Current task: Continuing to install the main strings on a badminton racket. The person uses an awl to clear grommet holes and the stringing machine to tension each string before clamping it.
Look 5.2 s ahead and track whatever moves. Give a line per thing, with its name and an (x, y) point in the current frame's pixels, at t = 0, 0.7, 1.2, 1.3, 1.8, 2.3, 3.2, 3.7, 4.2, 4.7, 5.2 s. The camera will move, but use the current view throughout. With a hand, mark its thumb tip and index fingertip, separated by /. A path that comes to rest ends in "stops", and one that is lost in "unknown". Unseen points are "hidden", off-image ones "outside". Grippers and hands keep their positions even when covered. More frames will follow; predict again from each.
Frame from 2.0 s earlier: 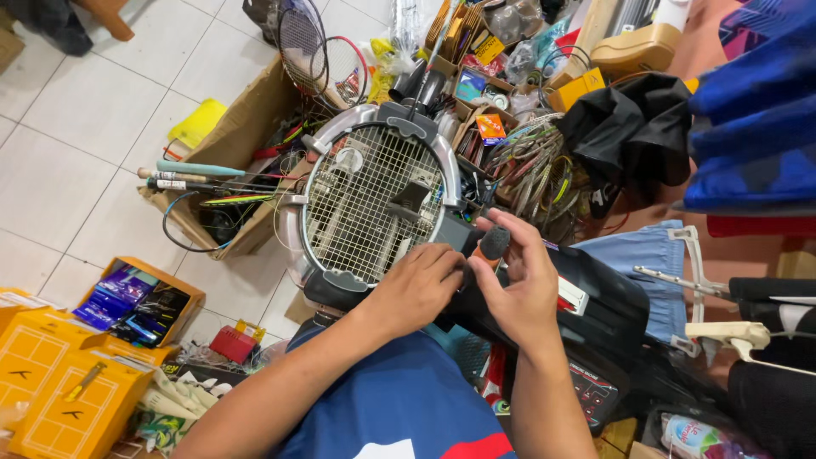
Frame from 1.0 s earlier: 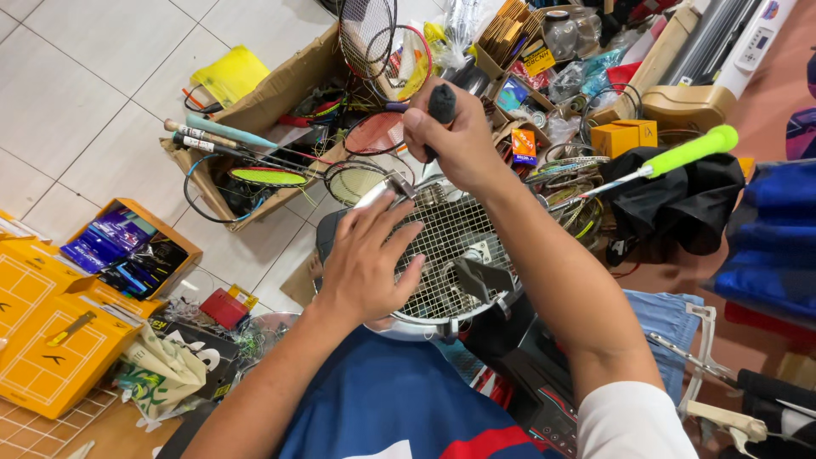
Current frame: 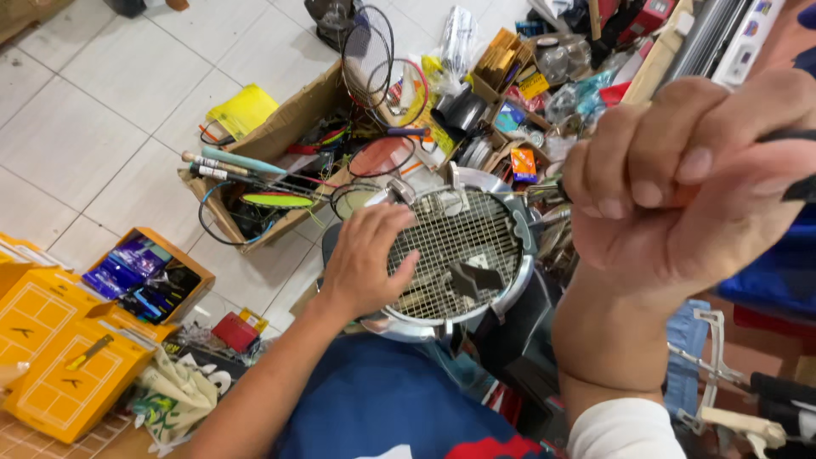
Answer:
awl with black and orange handle: (695, 189) (505, 372) (489, 340) (485, 340) (488, 332) (490, 328) (500, 318) stops
badminton racket with neon green grip: (446, 255) (471, 276) (461, 269) stops
silver racket mounting turntable: (444, 258) (468, 281) (458, 275) stops
loose pale racket string: hidden (354, 232) (380, 235) (376, 244) (384, 295) (380, 279) (355, 328) (387, 292) (389, 288) (343, 315) (382, 279)
left hand: (418, 260)/(414, 226) (339, 287)/(329, 252) (389, 253)/(390, 249) (381, 262)/(376, 261) (390, 315)/(384, 278) (395, 285)/(385, 265) (357, 352)/(343, 335) (396, 303)/(378, 328) (404, 313)/(398, 297) (310, 360)/(308, 348) (394, 296)/(387, 287)
right hand: (783, 175)/(691, 179) (488, 364)/(483, 346) (476, 334)/(485, 324) (474, 337)/(483, 331) (474, 330)/(495, 336) (477, 328)/(490, 329) (484, 320)/(500, 319) (484, 320)/(500, 319) (488, 321)/(504, 323) (487, 322)/(503, 325) (483, 321)/(499, 320)

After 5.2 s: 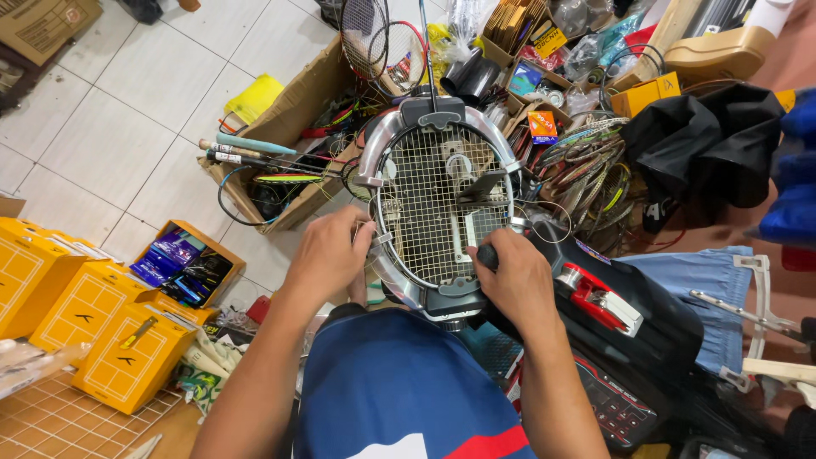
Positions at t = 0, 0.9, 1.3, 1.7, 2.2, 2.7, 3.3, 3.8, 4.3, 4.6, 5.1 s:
awl with black and orange handle: (487, 256) (490, 256) (486, 255) (486, 257) (586, 250) (585, 252) (598, 296) (572, 307) (514, 273) (559, 360) (500, 273)
loose pale racket string: (366, 222) (339, 246) (362, 211) (326, 244) (358, 215) (367, 204) (379, 247) (371, 188) (365, 186) (528, 305) (368, 195)
left hand: (375, 235)/(370, 228) (305, 277)/(301, 246) (376, 229)/(362, 238) (277, 268)/(242, 317) (341, 245)/(340, 258) (357, 244)/(359, 249) (371, 234)/(375, 243) (357, 203)/(364, 212) (374, 209)/(380, 218) (408, 218)/(417, 228) (376, 229)/(389, 239)
right hand: (471, 260)/(488, 257) (474, 259)/(491, 256) (471, 259)/(487, 257) (474, 258)/(492, 263) (607, 264)/(580, 240) (593, 252)/(588, 247) (611, 297)/(593, 292) (556, 305)/(562, 293) (497, 267)/(498, 279) (550, 358)/(552, 366) (476, 266)/(477, 283)

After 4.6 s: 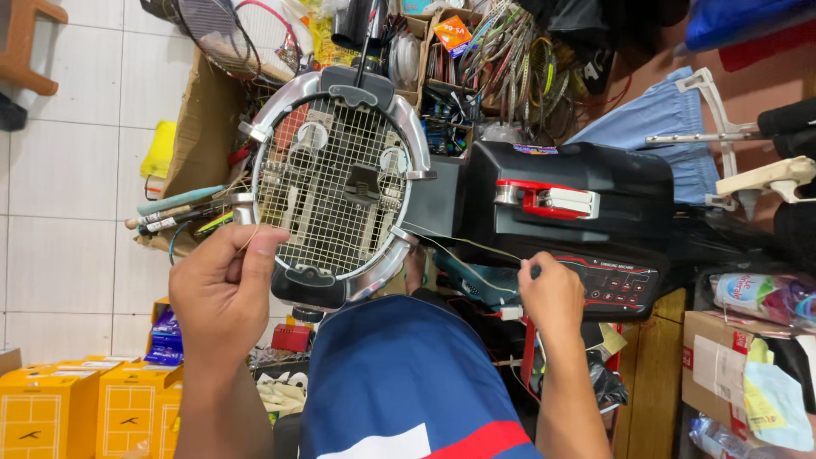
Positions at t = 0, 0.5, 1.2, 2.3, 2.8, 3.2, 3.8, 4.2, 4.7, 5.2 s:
awl with black and orange handle: (534, 270) (426, 227) (434, 231) (552, 284) (770, 319) (659, 283) (536, 243) (552, 264) (621, 233) (634, 225)
badminton racket with neon green grip: (331, 186) (331, 186) (331, 186) (331, 186) (354, 184) (368, 181) (355, 162) (358, 152) (356, 146) (366, 148)
silver racket mounting turntable: (331, 191) (331, 191) (331, 191) (331, 191) (357, 189) (372, 183) (357, 166) (360, 154) (358, 149) (368, 149)
loose pale racket string: (465, 245) (231, 231) (208, 235) (240, 286) (314, 313) (372, 300) (470, 240) (482, 200) (496, 208) (473, 192)
left hand: (269, 239)/(287, 244) (237, 270)/(265, 270) (183, 279)/(213, 275) (243, 349)/(232, 406) (232, 397)/(248, 379) (389, 413)/(374, 345) (555, 366)/(568, 306) (537, 335)/(553, 272) (410, 191)/(407, 190) (407, 195)/(408, 189)
right hand: (525, 272)/(532, 278) (400, 232)/(408, 247) (413, 224)/(409, 207) (574, 282)/(576, 258) outside unknown

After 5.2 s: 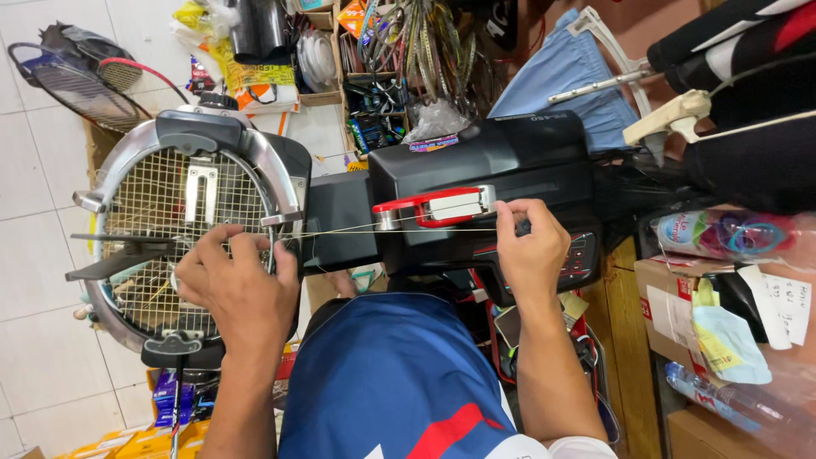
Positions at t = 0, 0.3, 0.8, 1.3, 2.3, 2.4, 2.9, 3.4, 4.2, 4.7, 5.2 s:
loose pale racket string: (357, 228) (359, 226) (362, 231) (339, 229) stops
left hand: (274, 259)/(264, 259) (274, 259)/(262, 261) (276, 259)/(260, 254) (275, 266)/(224, 246) (264, 263)/(222, 245) (261, 265)/(221, 244) (262, 276)/(219, 249) (248, 308)/(220, 262) (230, 304)/(216, 264) (68, 319)/(80, 315) (184, 285)/(207, 275)
right hand: (503, 211)/(507, 218) (494, 209)/(508, 206) (497, 206)/(508, 197) (361, 267)/(365, 229) (364, 277)/(365, 243) (369, 277)/(371, 244) (364, 272)/(367, 238) (304, 299)/(299, 259) (244, 247)/(265, 218) (296, 260)/(291, 242) (261, 247)/(262, 229)

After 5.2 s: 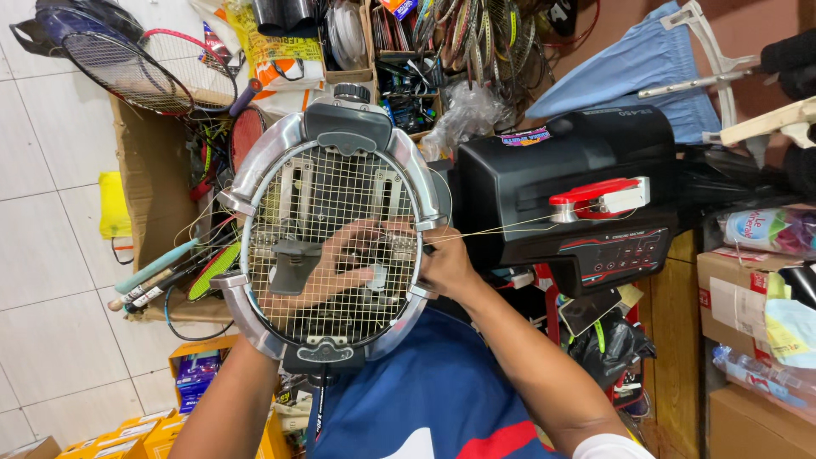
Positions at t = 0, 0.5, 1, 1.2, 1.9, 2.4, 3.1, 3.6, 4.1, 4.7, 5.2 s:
black flying string clamp: (292, 265) (292, 265) (292, 265) (292, 265) (371, 279) (380, 269) stops
left hand: (296, 290)/(311, 277) (287, 279)/(298, 267) (190, 311)/(191, 303) (301, 316)/(268, 267) (405, 313)/(367, 278) (418, 300)/(374, 267) (413, 301)/(376, 254) (522, 326)/(511, 291) (549, 323)/(537, 300) (526, 309)/(517, 274) (519, 310)/(508, 271)
right hand: (396, 254)/(391, 234) (418, 300)/(411, 287) (451, 297)/(455, 276) (470, 277)/(474, 241) (485, 290)/(491, 274) (488, 287)/(483, 255) (482, 293)/(481, 268) (500, 292)/(497, 249) (528, 302)/(515, 264) (524, 291)/(511, 244) (523, 288)/(518, 241)

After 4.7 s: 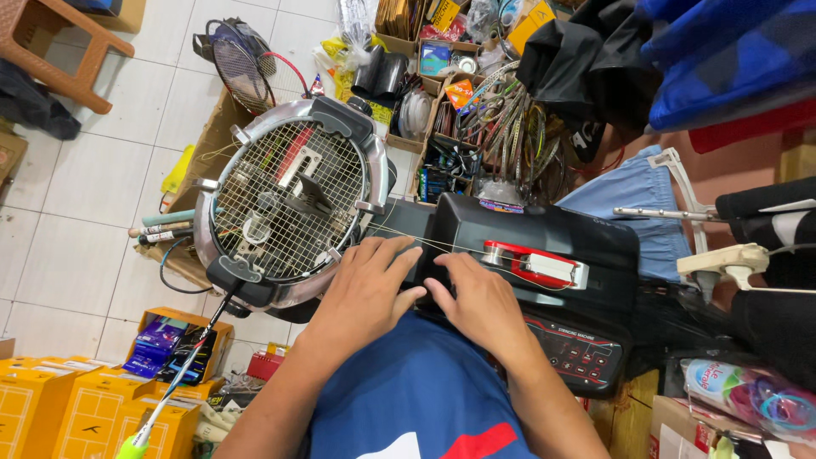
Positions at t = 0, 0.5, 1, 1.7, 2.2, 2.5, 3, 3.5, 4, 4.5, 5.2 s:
awl with black and orange handle: hidden hidden hidden hidden hidden hidden hidden (559, 333) (431, 276) (375, 274) (368, 273)
silver racket mounting turntable: (292, 204) (292, 204) (292, 204) (292, 204) (292, 204) (292, 204) (292, 204) (288, 204) (301, 210) (288, 220) (290, 221)
loose pale racket string: (431, 241) (431, 241) (431, 241) (431, 241) (431, 241) (431, 241) (419, 243) (388, 286) (310, 323) (254, 285) (164, 225)
left hand: (420, 298)/(420, 260) (415, 299)/(416, 259) (415, 295)/(413, 250) (438, 304)/(436, 262) (491, 306)/(495, 267) (539, 324)/(562, 280) (524, 316)/(545, 273) (452, 318)/(438, 339) (342, 375)/(307, 397) (347, 327)/(341, 295) (293, 273)/(287, 250)
right hand: (432, 295)/(437, 252) (431, 289)/(441, 248) (431, 290)/(438, 257) (449, 297)/(456, 270) (544, 298)/(577, 278) (557, 306)/(586, 285) (547, 310)/(546, 287) (525, 321)/(515, 303) (400, 274)/(394, 249) (351, 278)/(345, 258) (345, 274)/(359, 287)

